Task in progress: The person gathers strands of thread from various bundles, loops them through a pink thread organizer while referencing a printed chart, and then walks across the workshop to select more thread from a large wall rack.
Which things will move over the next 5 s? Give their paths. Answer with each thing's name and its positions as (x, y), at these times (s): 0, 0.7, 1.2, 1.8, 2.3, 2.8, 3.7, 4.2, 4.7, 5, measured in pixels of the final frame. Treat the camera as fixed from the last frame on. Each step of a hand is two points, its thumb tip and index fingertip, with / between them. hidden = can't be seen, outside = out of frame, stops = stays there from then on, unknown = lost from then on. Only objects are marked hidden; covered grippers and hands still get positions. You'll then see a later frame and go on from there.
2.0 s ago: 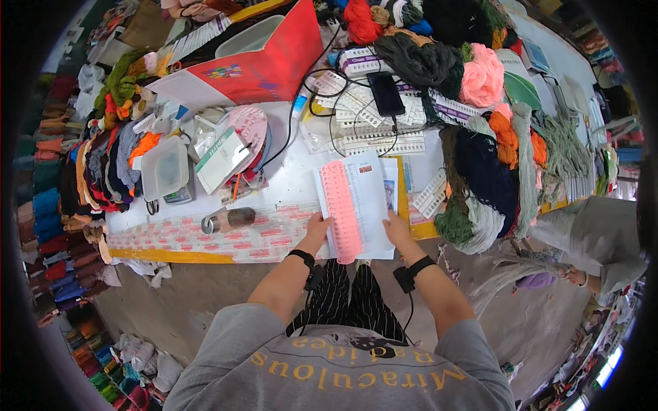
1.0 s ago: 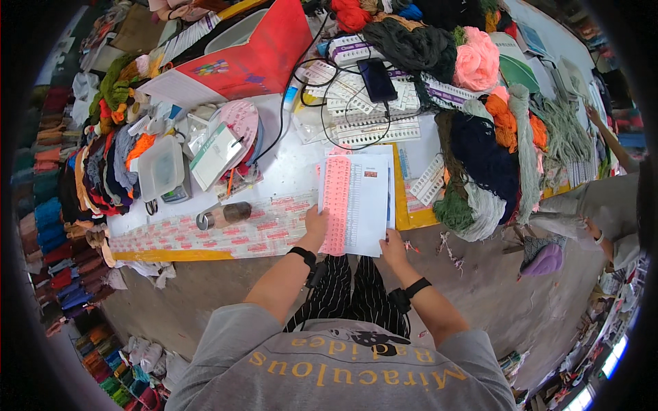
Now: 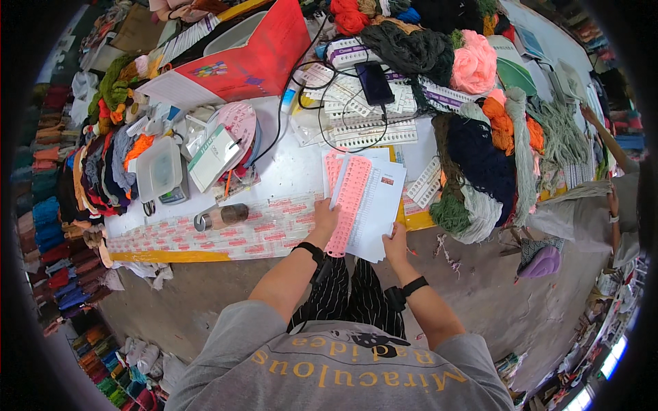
printed chart with flower picture: hidden hidden (362, 196) (375, 197) (369, 197) (369, 197) (369, 197) (376, 197) (454, 273) (489, 321)
pink thread organizer strips: (332, 173) (333, 170) (268, 184) (284, 178) (304, 209) (326, 241) (391, 208) (394, 208) (456, 279) (487, 329)
stack of printed sheets: (372, 206) (374, 205) (321, 205) (332, 209) (328, 218) (301, 223) (316, 199) (330, 204) (383, 202) (391, 199)
pink thread organizer: (349, 206) (350, 205) (297, 212) (306, 214) (306, 220) (301, 213) (293, 203) (308, 210) (357, 204) (370, 201)
left hand: (338, 207)/(330, 200) (342, 203)/(340, 200) (289, 214)/(289, 211) (299, 214)/(300, 209) (298, 220)/(304, 216) (301, 224)/(307, 220) (286, 206)/(286, 199) (299, 210)/(300, 204) (351, 202)/(346, 195) (352, 193)/(332, 175)
right hand: (384, 235)/(393, 223) (386, 236)/(396, 222) (382, 235)/(390, 223) (402, 221)/(406, 216) (342, 241)/(337, 233) (319, 238)/(316, 233) (399, 236)/(400, 235) (393, 237)/(394, 240) (452, 321)/(454, 324) (464, 353)/(460, 353)

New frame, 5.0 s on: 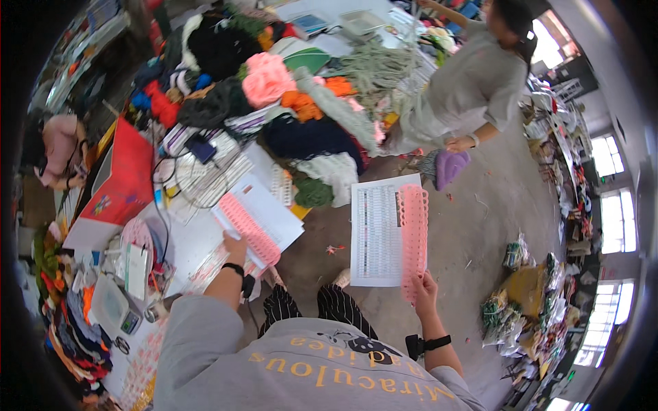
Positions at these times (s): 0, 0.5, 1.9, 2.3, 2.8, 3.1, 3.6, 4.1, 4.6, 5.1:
printed chart with flower picture: (382, 231) (479, 262) (544, 170) (542, 133) (538, 106) (531, 98) (512, 73) (511, 57) (503, 45) (497, 41)
pink thread organizer strips: (414, 242) (482, 249) (497, 279) (540, 164) (539, 131) (535, 115) (529, 91) (527, 76) (521, 65) (503, 40)
left hand: (242, 234)/(221, 232) (424, 246)/(423, 265) (530, 166)/(529, 167) (532, 132)/(531, 131) (529, 106)/(528, 105) (525, 96)/(524, 96) (512, 72)/(511, 72) (508, 56)/(507, 57) (502, 44)/(501, 44) (500, 46)/(497, 45)
right hand: (414, 276)/(412, 278) (476, 284)/(472, 275) (496, 277)/(493, 279) (541, 158)/(538, 158) (538, 130)/(538, 133) (535, 121)/(535, 123) (533, 98)/(531, 96) (531, 82)/(530, 81) (525, 70)/(524, 69) (508, 46)/(506, 43)

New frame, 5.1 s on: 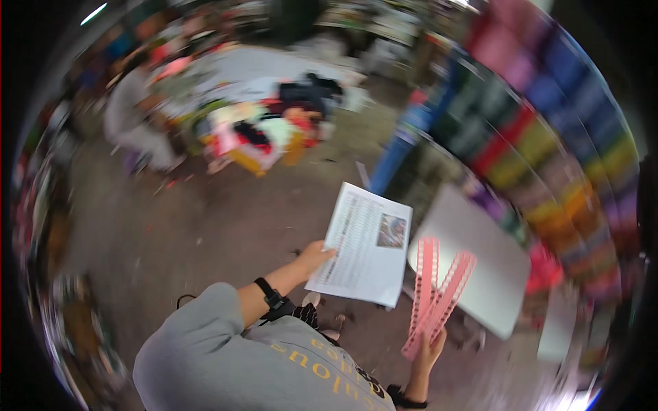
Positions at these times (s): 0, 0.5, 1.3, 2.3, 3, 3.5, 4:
printed chart with flower picture: (364, 246) (195, 250) (145, 349) (76, 208) (80, 199) (84, 148) (89, 143)
pink thread organizer strips: (433, 296) (297, 233) (158, 197) (116, 169) (111, 124) (115, 99) (115, 95)
left hand: (336, 251)/(340, 248) (176, 263)/(178, 256) (154, 350)/(156, 353) (78, 213)/(79, 217) (84, 196)/(86, 198) (85, 149)/(85, 153) (86, 144)/(86, 149)
right hand: (427, 332)/(438, 323) (311, 253)/(312, 241) (161, 195)/(161, 195) (117, 165)/(119, 166) (112, 122)/(113, 122) (117, 98)/(117, 98) (118, 95)/(118, 96)

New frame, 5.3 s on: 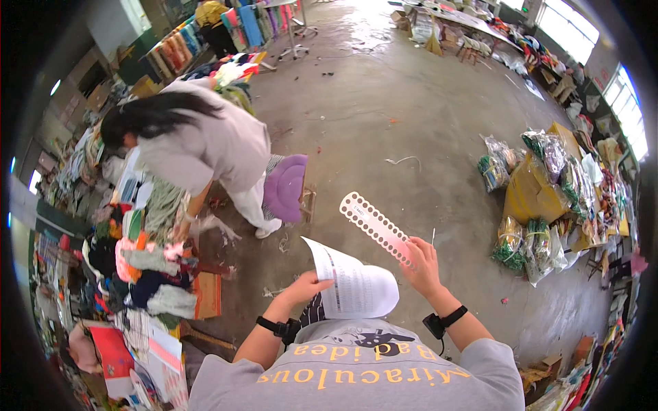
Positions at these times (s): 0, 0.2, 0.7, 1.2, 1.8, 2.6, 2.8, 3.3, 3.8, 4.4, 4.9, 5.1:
printed chart with flower picture: (353, 285) (338, 235) (355, 81) (339, 29) (320, 8) outside outside (291, 0) (285, 6) stops
pink thread organizer strips: (377, 229) (382, 182) (397, 94) (378, 33) (356, 14) outside outside outside outside (284, 3) stops
left hand: (332, 283)/(336, 276) (312, 232)/(316, 230) (348, 97)/(354, 98) (326, 36)/(328, 38) (310, 14)/(312, 15) (298, 1)/(298, 3) (293, 3)/(294, 4) (286, 4)/(287, 6) (285, 11)/(282, 13) stops
right hand: (406, 263)/(408, 243) (408, 219)/(410, 197) (414, 119)/(417, 102) (390, 47)/(392, 37) (364, 22)/(365, 16) outside outside outside outside (284, 4)/(282, 5) outside outside

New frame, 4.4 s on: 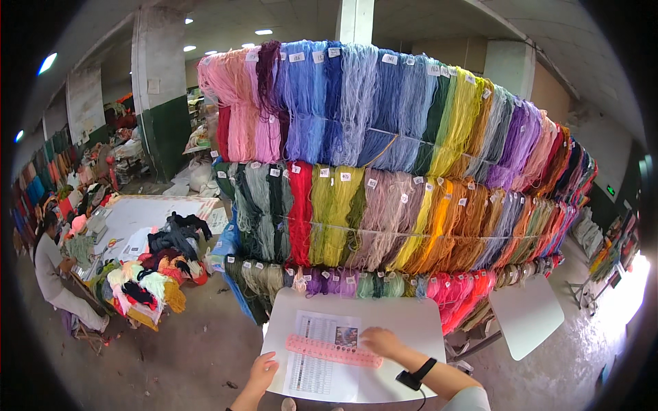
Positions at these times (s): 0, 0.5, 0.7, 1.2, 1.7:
light blue thread strand: hidden hidden (371, 78) (376, 74) (383, 86)
left hand: (277, 366)/(273, 355) (232, 359)/(231, 350) (218, 365)/(217, 356) (224, 364)/(223, 356) (239, 361)/(240, 352)
right hand: (364, 343)/(361, 337) (381, 108)/(383, 108) (372, 80)/(377, 80) (376, 78)/(384, 81) (398, 106)/(392, 112)

